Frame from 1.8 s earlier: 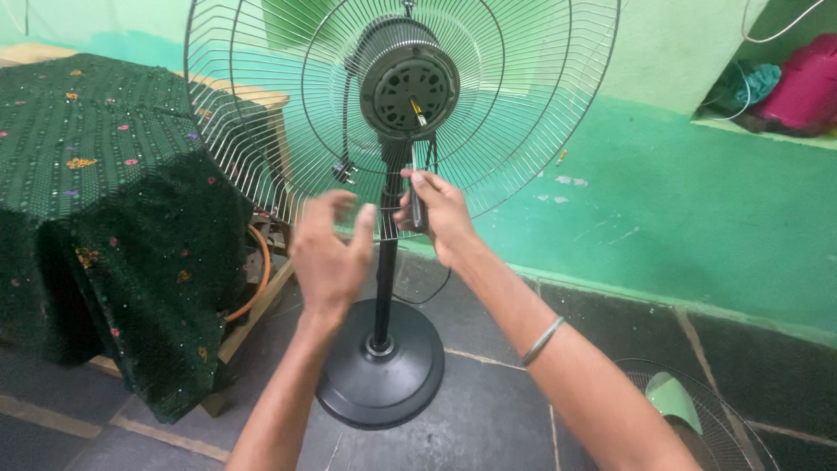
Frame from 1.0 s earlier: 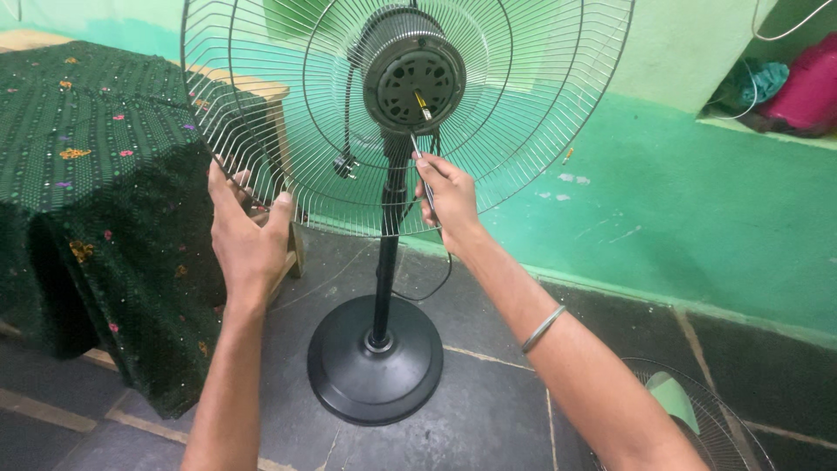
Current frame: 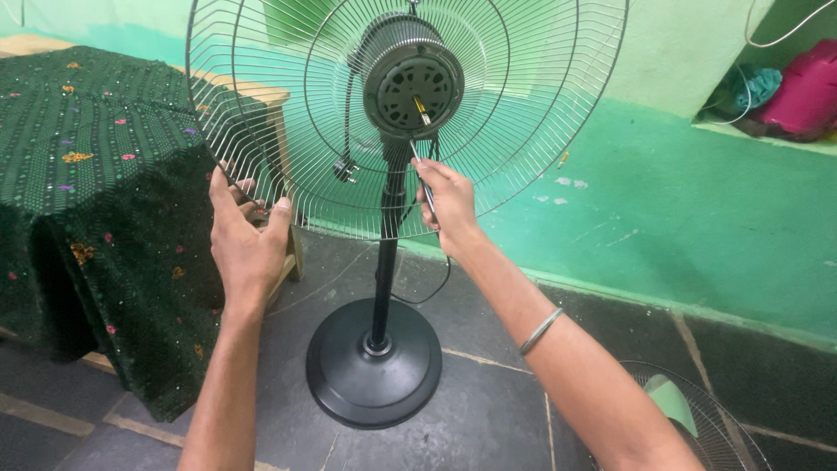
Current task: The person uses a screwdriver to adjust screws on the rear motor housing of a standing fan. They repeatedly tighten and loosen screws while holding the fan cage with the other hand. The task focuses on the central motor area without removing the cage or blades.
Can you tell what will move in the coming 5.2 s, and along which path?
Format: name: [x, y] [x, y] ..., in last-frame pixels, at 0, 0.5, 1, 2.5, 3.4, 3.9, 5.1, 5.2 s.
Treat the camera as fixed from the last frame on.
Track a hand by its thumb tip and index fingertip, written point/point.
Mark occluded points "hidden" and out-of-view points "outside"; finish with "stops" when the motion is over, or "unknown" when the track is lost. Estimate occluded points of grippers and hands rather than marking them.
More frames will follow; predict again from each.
black-handled screwdriver: [426, 190] [426, 190] [427, 190] [430, 184] [427, 185] [429, 183] [432, 209] [428, 229]
right hand: [422, 167]/[411, 163] [424, 168]/[412, 165] [424, 165]/[413, 163] [439, 160]/[418, 188] [426, 159]/[405, 169] [427, 156]/[408, 167] [414, 154]/[410, 164] [408, 179]/[402, 186]

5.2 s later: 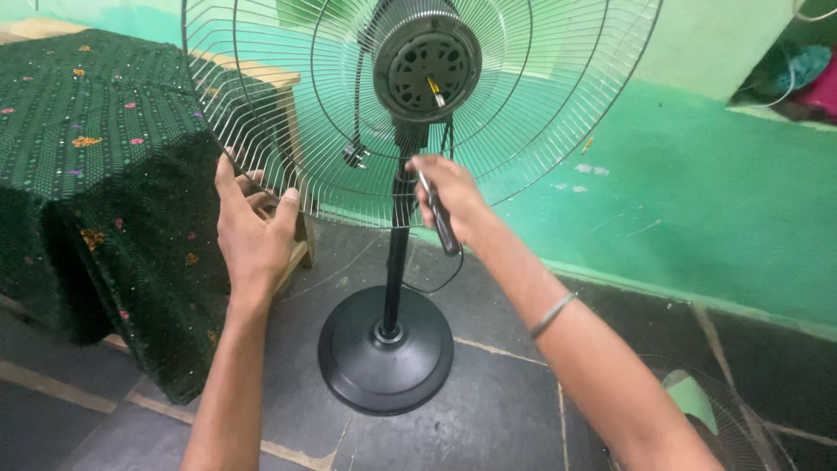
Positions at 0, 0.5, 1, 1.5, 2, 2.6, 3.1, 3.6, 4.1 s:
black-handled screwdriver: [438, 216] [437, 387] [448, 461] [459, 455] [464, 438] [474, 260] [479, 261] [469, 272] [446, 159]
left hand: [293, 196]/[225, 151] [356, 282]/[337, 257] [358, 287]/[334, 274] [363, 288]/[342, 277] [386, 289]/[373, 272] [471, 307]/[445, 297] [477, 296]/[466, 294] [435, 249]/[421, 239] [273, 195]/[172, 125]
right hand: [418, 163]/[411, 171] [413, 349]/[408, 352] [441, 419]/[444, 419] [442, 415]/[448, 414] [455, 409]/[451, 412] [484, 238]/[468, 224] [484, 261]/[471, 243] [470, 272]/[457, 268] [453, 165]/[441, 156]

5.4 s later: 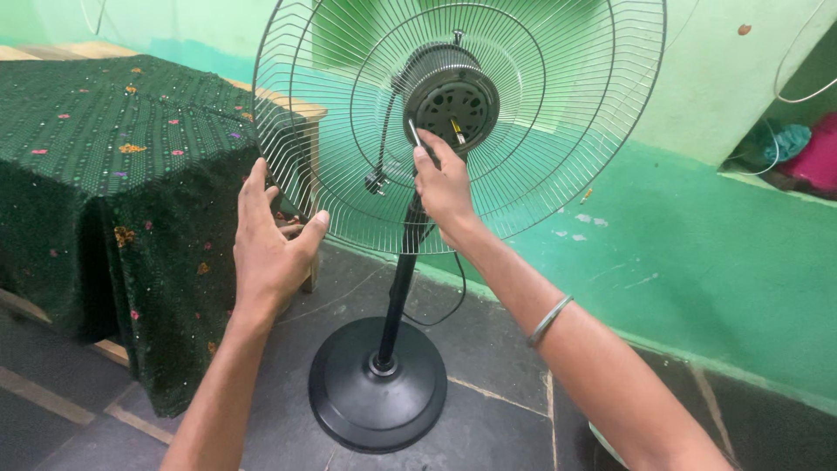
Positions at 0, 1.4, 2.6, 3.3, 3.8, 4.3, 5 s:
black-handled screwdriver: [428, 153] [422, 160] [420, 142] [426, 163] [422, 165] stops
left hand: [322, 216]/[256, 159] [320, 217]/[254, 159] [308, 202]/[263, 155] stops
right hand: [415, 150]/[412, 133] [428, 142]/[405, 150] [411, 134]/[411, 138] [421, 140]/[419, 157] [420, 134]/[412, 160] [416, 137]/[408, 159] [428, 137]/[406, 160]

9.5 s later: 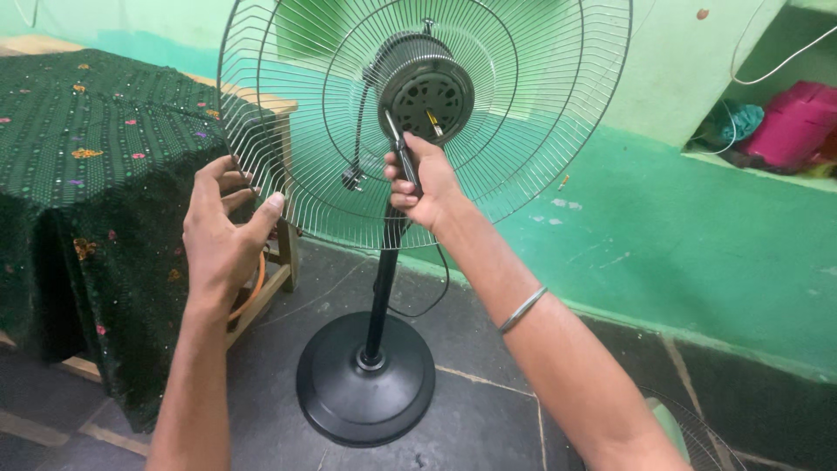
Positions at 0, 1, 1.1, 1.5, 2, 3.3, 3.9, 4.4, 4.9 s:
black-handled screwdriver: [404, 158] [403, 164] [403, 164] [404, 163] [402, 167] [409, 128] [428, 133] [421, 134] [414, 135]
left hand: [279, 199]/[229, 159] [279, 201]/[229, 161] [280, 201]/[230, 160] [284, 201]/[228, 156] [418, 196]/[401, 186] [420, 144]/[393, 145] [430, 132]/[414, 124] [442, 151]/[414, 131] [407, 151]/[399, 136]
right hand: [406, 131]/[393, 158] [395, 132]/[393, 158] [398, 131]/[395, 161] [393, 132]/[397, 159] [387, 132]/[391, 157] [430, 142]/[439, 127] [424, 149]/[440, 135] stops

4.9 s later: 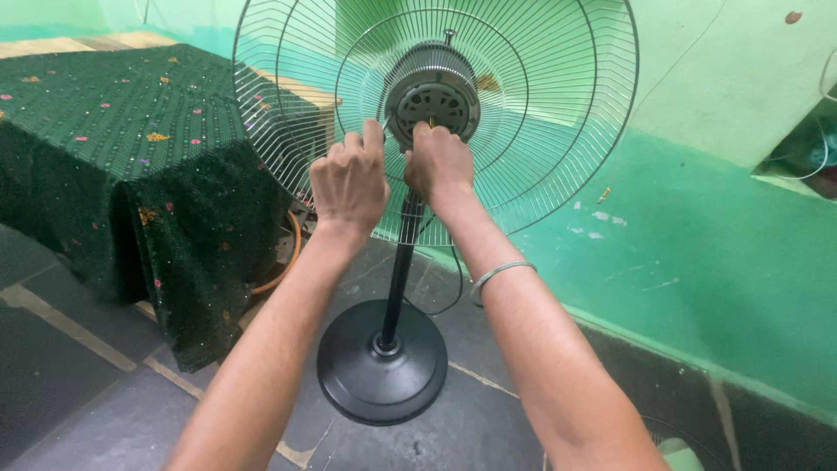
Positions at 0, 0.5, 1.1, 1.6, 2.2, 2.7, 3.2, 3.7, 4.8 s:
left hand: [376, 155]/[367, 141] [368, 151]/[367, 132] [367, 146]/[366, 133] [385, 150]/[371, 139] [393, 151]/[374, 143] [385, 155]/[363, 143] [381, 145]/[361, 142] [386, 138]/[367, 141] [389, 145]/[372, 147]

